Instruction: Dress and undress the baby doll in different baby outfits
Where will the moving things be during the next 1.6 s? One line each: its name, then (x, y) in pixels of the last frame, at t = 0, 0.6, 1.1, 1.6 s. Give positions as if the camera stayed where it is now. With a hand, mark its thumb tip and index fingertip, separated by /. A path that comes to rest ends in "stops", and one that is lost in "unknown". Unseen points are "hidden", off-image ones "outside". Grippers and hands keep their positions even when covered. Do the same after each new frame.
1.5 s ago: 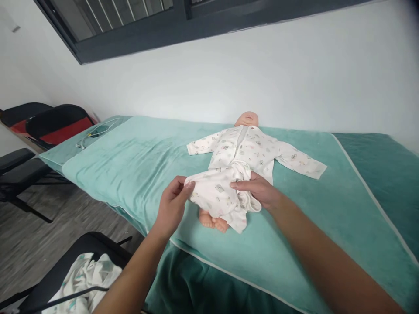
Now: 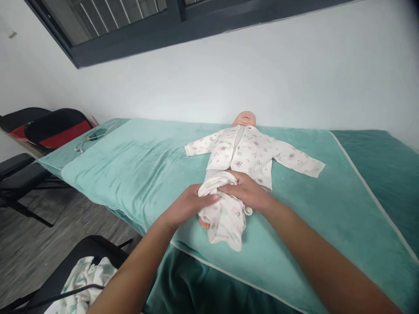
white patterned baby pants: (224, 210) (222, 240) (215, 233) (207, 216)
left hand: (220, 196)/(221, 200) (211, 234)/(211, 238) (193, 225)/(195, 224) (192, 193)/(195, 192)
right hand: (216, 188)/(214, 185) (222, 205)/(212, 206) (219, 205)/(215, 207) (219, 198)/(217, 200)

